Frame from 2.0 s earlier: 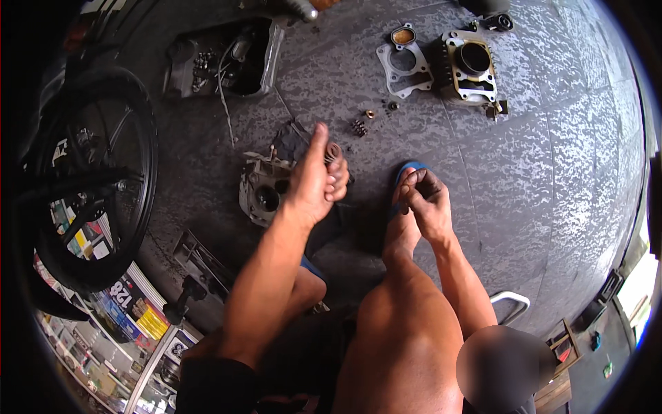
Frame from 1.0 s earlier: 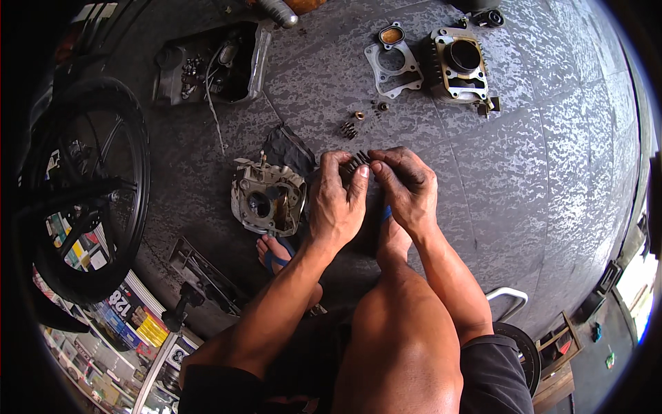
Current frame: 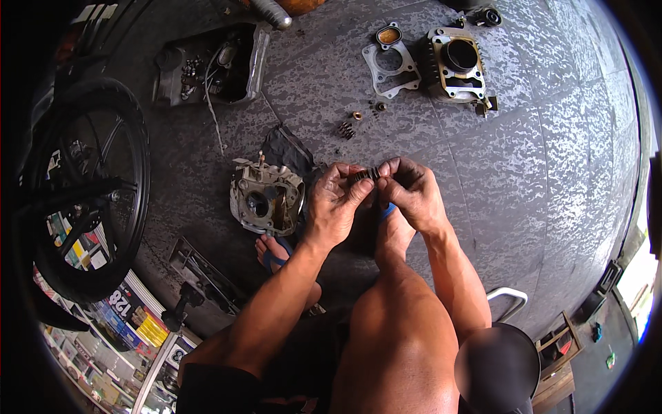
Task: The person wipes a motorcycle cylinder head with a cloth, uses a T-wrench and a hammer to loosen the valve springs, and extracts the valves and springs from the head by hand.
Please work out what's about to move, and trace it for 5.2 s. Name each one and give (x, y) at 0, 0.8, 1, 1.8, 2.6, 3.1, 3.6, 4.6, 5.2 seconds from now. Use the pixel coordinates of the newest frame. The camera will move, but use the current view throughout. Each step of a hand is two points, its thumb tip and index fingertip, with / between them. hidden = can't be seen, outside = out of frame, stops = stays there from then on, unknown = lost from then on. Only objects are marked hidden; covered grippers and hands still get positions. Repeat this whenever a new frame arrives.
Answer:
dark coiled valve spring: (366, 176) (344, 182) (331, 198) (333, 195) (362, 177) (363, 175) (366, 174) (370, 179) (378, 185)
left hand: (368, 182)/(362, 171) (341, 178)/(341, 180) (340, 190)/(335, 190) (344, 190)/(333, 193) (367, 186)/(359, 167) (368, 187)/(361, 167) (362, 187)/(362, 163) (367, 190)/(372, 163) (379, 196)/(379, 171)
right hand: (381, 180)/(380, 177) (364, 177)/(365, 173) (344, 160)/(354, 157) (352, 161)/(351, 154) (382, 176)/(380, 174) (381, 179)/(381, 174) (384, 180)/(383, 169) (383, 181)/(380, 179) (388, 187)/(387, 185)

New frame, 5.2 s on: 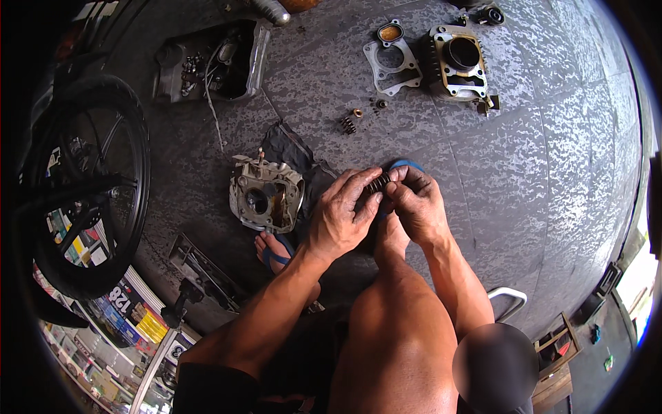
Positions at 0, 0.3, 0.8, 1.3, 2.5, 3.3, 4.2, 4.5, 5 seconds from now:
dark coiled valve spring: (378, 183) (377, 181) (369, 185) (369, 185) (341, 168) (335, 164) (338, 173) (342, 176) (350, 181)
dark coiled valve spring: (349, 125) (349, 125) (349, 125) (349, 125) (349, 125) (380, 138) (345, 158) (351, 156) (363, 162)
left hand: (378, 194)/(379, 169) (376, 184)/(378, 180) (357, 170)/(367, 199) (360, 170)/(365, 191) (334, 150)/(341, 161) (345, 159)/(345, 158) (356, 163)/(344, 150) (362, 165)/(351, 148) (367, 173)/(363, 152)
right hand: (388, 184)/(387, 183) (388, 185)/(390, 182) (377, 195)/(381, 189) (377, 195)/(380, 190) (372, 136)/(357, 110) (369, 139)/(369, 128) (377, 150)/(376, 146) (391, 156)/(385, 151) (397, 158)/(390, 149)

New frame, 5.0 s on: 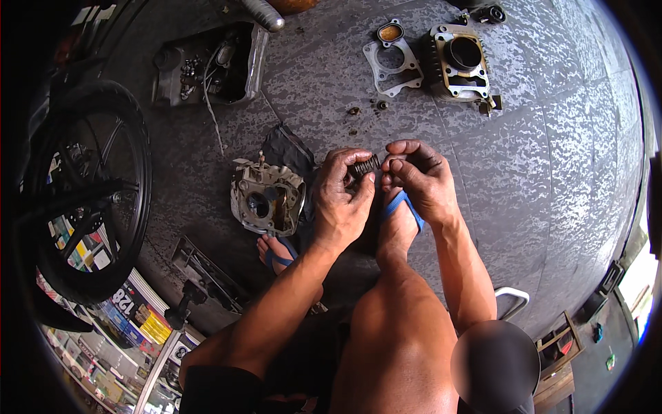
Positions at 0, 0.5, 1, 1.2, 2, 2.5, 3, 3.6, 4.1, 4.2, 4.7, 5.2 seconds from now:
dark coiled valve spring: (364, 167) (376, 167) (374, 161) (375, 162) (379, 160) (375, 158) (378, 158) (363, 162) (363, 165) (362, 165) (376, 166) (381, 166)
left hand: (368, 176)/(364, 155) (378, 177)/(377, 159) (371, 162)/(374, 174) (372, 162)/(374, 174) (376, 166)/(378, 168) (374, 164)/(376, 167) (375, 164)/(379, 167) (373, 172)/(369, 158) (373, 176)/(367, 159) (374, 175)/(368, 158) (387, 176)/(378, 166) (392, 176)/(384, 171)
right hand: (398, 161)/(391, 152) (397, 159)/(394, 153) (394, 167)/(396, 159) (395, 165)/(397, 158) (399, 160)/(395, 157) (402, 160)/(397, 153) (402, 167)/(398, 159) (389, 183)/(385, 172) (388, 184)/(385, 173) (388, 184)/(386, 174) (399, 172)/(398, 162) (401, 169)/(398, 158)

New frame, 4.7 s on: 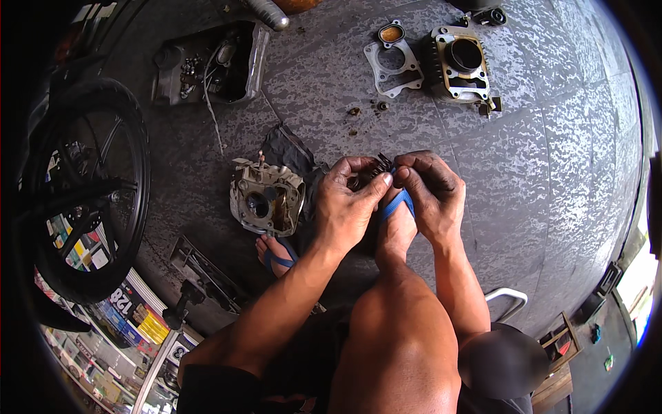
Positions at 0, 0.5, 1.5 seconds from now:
dark coiled valve spring: (378, 167) (382, 166) (391, 172)
left hand: (388, 176)/(380, 167) (393, 177)/(385, 172) (384, 170)/(395, 182)

